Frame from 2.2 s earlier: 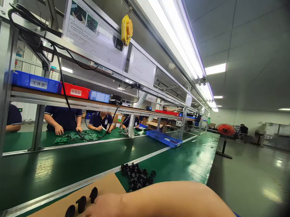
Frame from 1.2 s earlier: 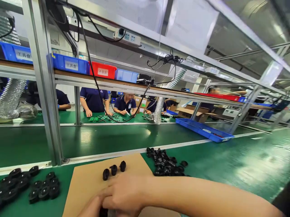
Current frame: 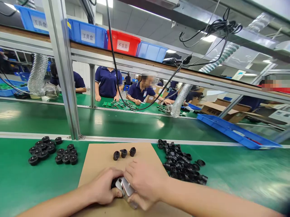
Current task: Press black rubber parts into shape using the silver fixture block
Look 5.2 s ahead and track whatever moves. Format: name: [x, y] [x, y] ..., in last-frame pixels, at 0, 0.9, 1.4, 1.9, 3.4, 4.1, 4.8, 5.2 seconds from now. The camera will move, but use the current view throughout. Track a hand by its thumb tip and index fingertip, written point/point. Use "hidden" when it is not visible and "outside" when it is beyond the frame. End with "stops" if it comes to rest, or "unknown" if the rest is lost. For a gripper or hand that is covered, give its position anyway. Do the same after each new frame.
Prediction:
silver slotted fixture block: [124, 192] [127, 199] [125, 197] [127, 187] hidden [127, 189] [126, 185] [126, 183]
small square silver press block: [128, 186] [126, 194] [123, 190] [141, 172] stops
black rubber part: [133, 152] [133, 152] [133, 152] [133, 152] [133, 152] [133, 152] [136, 161] [130, 173]
left hand: [121, 196]/[123, 188] [123, 198]/[124, 189] [125, 201]/[126, 188] [125, 199]/[125, 177] unknown
right hand: [127, 203]/[128, 182] [126, 196]/[125, 190] [127, 206]/[124, 188] [139, 177]/[132, 169] unknown

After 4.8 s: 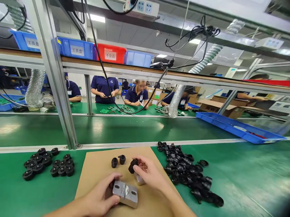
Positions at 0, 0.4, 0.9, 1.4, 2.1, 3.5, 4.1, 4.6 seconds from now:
silver slotted fixture block: [126, 193] [124, 191] [124, 191] [124, 192] [125, 195] [124, 201] stops
small square silver press block: [140, 178] [140, 178] [141, 176] [142, 174] [140, 172] [127, 191] stops
black rubber part: [134, 166] [126, 179] [126, 180] [124, 186] [124, 186] hidden hidden hidden
left hand: [117, 200]/[121, 177] [118, 194]/[121, 176] [119, 191]/[120, 174] [117, 195]/[121, 176] [117, 202]/[123, 181] [117, 203]/[124, 171] [117, 203]/[124, 171] [117, 206]/[124, 171]
right hand: [134, 165]/[131, 160] [128, 186]/[121, 175] [128, 187]/[123, 174] [138, 177]/[137, 166] [141, 183]/[136, 166] [135, 207]/[118, 183] [132, 206]/[119, 184] [133, 216]/[120, 179]

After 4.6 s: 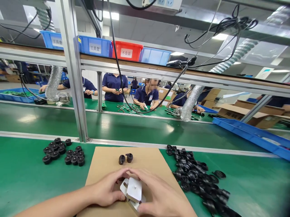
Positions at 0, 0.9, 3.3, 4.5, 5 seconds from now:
right hand: [139, 213]/[128, 175] [139, 212]/[122, 181] unknown

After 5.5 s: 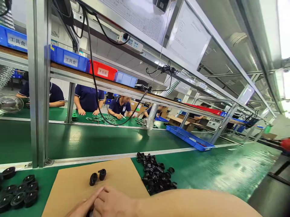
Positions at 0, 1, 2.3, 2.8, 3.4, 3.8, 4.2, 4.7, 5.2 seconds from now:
black rubber part: hidden hidden [93, 199] [84, 202] [82, 208] outside [83, 214] [84, 210] [84, 209]
black rubber part: [102, 174] [102, 174] [102, 174] [104, 177] [107, 179] [109, 196] [104, 210] [106, 201] [105, 202]
right hand: [93, 216]/[98, 213] outside [110, 183]/[108, 169] [108, 174]/[106, 173] [112, 171]/[111, 177] [108, 183]/[117, 188] [101, 198]/[113, 198] [104, 207]/[104, 194] [104, 213]/[101, 199]

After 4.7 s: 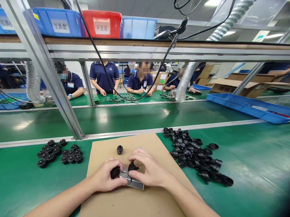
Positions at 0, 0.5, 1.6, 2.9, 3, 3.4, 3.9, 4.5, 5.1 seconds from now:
silver slotted fixture block: [132, 180] [131, 181] [132, 182] [129, 184] [129, 183] [126, 184] hidden hidden hidden
small square silver press block: [139, 153] [139, 153] [140, 155] [133, 180] [133, 180] [133, 184] [135, 183] [133, 184] [133, 181]
black rubber part: [115, 172] [115, 172] [116, 177] [115, 178] [116, 177] [116, 182] hidden hidden hidden
black rubber part: [132, 169] [132, 169] [132, 178] hidden hidden hidden hidden hidden hidden
left hand: [126, 183]/[122, 172] [126, 182]/[122, 172] [127, 192]/[123, 178] [128, 193]/[123, 178] [128, 193]/[123, 178] [128, 189]/[124, 180] [125, 182]/[125, 179] [122, 180]/[124, 178] [123, 177]/[124, 178]
right hand: [131, 173]/[130, 164] [132, 177]/[127, 167] [140, 166]/[137, 146] [135, 194]/[125, 170] [135, 192]/[125, 171] [129, 193]/[125, 169] [134, 182]/[125, 163] [137, 189]/[127, 168] [133, 174]/[126, 168]

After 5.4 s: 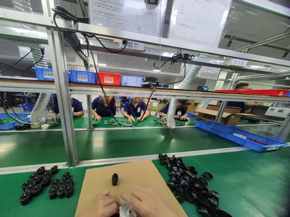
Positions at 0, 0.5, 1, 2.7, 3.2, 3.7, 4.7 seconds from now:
silver slotted fixture block: hidden hidden hidden hidden [120, 216] outside outside
small square silver press block: [127, 211] [129, 210] [127, 215] hidden [126, 211] [119, 210] [117, 216]
left hand: [118, 211]/[119, 215] [118, 214]/[121, 214] outside/[117, 214] outside/[127, 193] outside/[122, 204] outside/[118, 206] outside/[118, 211]
right hand: [129, 208]/[123, 198] outside/[121, 199] outside/[117, 211] unknown

